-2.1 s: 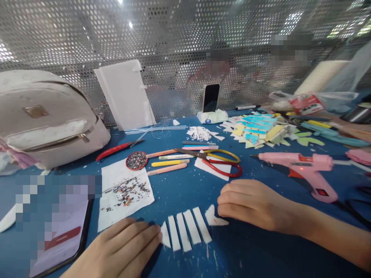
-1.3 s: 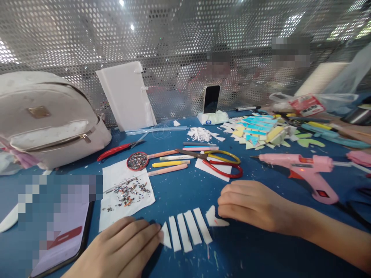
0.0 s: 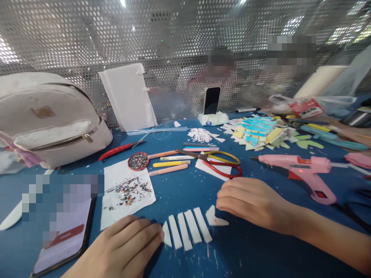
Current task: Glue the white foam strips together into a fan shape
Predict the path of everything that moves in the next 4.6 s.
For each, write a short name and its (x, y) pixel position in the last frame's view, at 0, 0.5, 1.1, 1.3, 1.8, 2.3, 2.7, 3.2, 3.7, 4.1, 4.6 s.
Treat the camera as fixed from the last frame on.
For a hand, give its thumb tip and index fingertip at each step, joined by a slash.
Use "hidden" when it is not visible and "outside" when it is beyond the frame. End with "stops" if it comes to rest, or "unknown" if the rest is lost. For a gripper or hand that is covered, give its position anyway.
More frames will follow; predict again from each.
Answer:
left hand: (150, 257)/(165, 236) (146, 252)/(163, 235) (148, 240)/(165, 242) (149, 241)/(166, 243) (146, 238)/(166, 237) (172, 242)/(176, 202) (171, 233)/(177, 200) (171, 241)/(167, 206) (158, 235)/(165, 231) (154, 240)/(165, 235) (153, 244)/(163, 234)

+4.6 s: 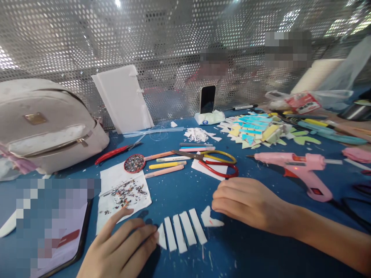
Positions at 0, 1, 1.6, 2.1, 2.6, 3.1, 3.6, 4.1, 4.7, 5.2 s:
left hand: (146, 247)/(158, 237) (142, 251)/(156, 238) (154, 245)/(158, 235) (166, 246)/(159, 217) (164, 240)/(171, 204) (177, 239)/(184, 197) (182, 241)/(186, 195) (182, 241)/(185, 195) (187, 240)/(191, 195) (188, 238)/(193, 195)
right hand: (220, 203)/(218, 209) (221, 205)/(221, 211) (223, 208)/(220, 214) (224, 209)/(218, 214) (224, 210)/(220, 216) stops

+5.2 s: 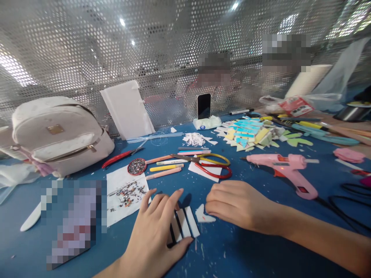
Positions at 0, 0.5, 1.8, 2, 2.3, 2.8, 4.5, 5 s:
pink hot glue gun: (285, 165) (285, 165) (285, 165) (285, 165) (285, 165) (285, 165) hidden (291, 184)
left hand: (183, 231)/(185, 192) (186, 236)/(175, 191) (144, 232)/(156, 231) (145, 234)/(156, 231) (145, 233)/(155, 231) (144, 232)/(155, 230) (142, 234)/(156, 236) (140, 235)/(156, 234)

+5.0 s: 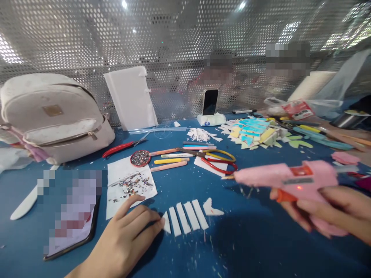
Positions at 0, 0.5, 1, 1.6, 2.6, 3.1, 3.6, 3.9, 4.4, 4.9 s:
pink hot glue gun: (296, 183) (214, 203) (212, 202) (210, 200) (212, 203) (213, 204) (210, 201) (210, 201) (212, 204) (215, 206)
right hand: (280, 205)/(271, 215) (222, 220)/(221, 226) (218, 220)/(226, 229) (215, 218)/(224, 228) unknown

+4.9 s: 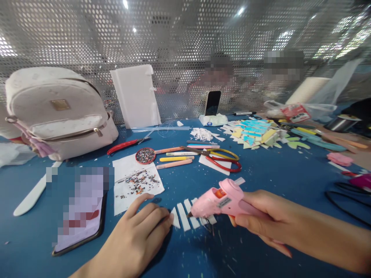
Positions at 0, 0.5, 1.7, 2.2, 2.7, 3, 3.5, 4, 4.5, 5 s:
pink hot glue gun: (225, 202) (224, 202) hidden hidden (291, 160) stops

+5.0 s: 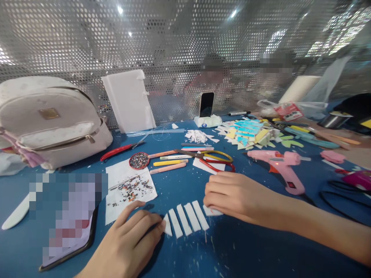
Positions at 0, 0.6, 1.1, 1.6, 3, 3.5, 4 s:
right hand: (212, 204)/(212, 210) (213, 203)/(214, 211) (214, 200)/(215, 210) (221, 202)/(221, 209) (218, 199)/(219, 207) (219, 200)/(218, 207) (218, 202)/(216, 206)

